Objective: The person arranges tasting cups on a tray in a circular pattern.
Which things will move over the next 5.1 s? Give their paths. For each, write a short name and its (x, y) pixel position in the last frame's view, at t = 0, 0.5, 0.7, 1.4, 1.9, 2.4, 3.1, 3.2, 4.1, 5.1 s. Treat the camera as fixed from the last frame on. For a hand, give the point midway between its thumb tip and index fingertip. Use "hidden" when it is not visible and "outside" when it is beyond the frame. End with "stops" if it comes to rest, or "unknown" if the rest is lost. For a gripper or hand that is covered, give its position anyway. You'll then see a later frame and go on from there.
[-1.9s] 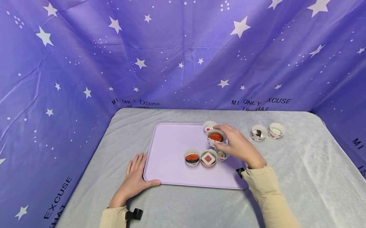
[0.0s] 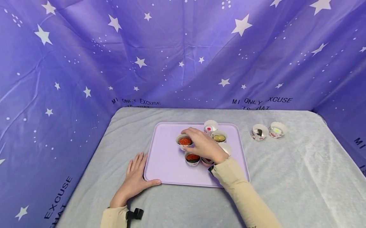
right hand: (184, 142) (182, 141) (181, 141) (182, 145) (182, 147) (184, 146) (202, 133) (205, 132) (236, 125) (259, 132)

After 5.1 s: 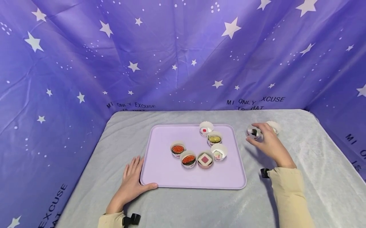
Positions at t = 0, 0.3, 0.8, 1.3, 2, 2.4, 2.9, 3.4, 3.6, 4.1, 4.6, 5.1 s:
paper cup with black and white sushi: (254, 132) (254, 132) (254, 132) (254, 132) (251, 131) (250, 130) (244, 124) (230, 122) (223, 123) (209, 126) (193, 129) (184, 133)
right hand: (253, 132) (258, 134) (264, 136) (262, 134) (255, 129) (252, 128) (245, 121) (231, 119) (223, 120) (209, 123) (192, 128) (184, 132)

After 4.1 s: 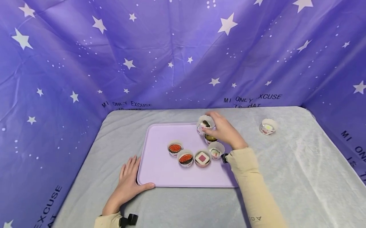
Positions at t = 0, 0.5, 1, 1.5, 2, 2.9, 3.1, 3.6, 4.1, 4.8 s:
paper cup with black and white sushi: (206, 124) (190, 128) (181, 132) (179, 132) (178, 136) stops
right hand: (206, 121) (189, 127) (180, 131) (178, 131) (178, 133) (193, 130) (200, 129) (218, 127) (234, 124) (248, 120)

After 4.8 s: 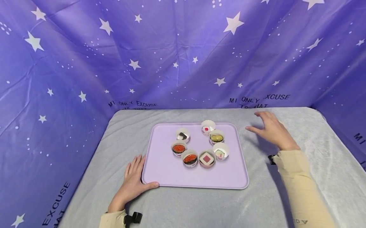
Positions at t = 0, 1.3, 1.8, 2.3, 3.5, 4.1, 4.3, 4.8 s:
paper cup with pale green sushi: (275, 128) (275, 128) (275, 127) (266, 122) (229, 117) (214, 120) (207, 121) (196, 124)
right hand: (254, 121) (276, 123) (277, 125) (267, 120) (230, 115) (213, 118) (206, 121) (195, 124)

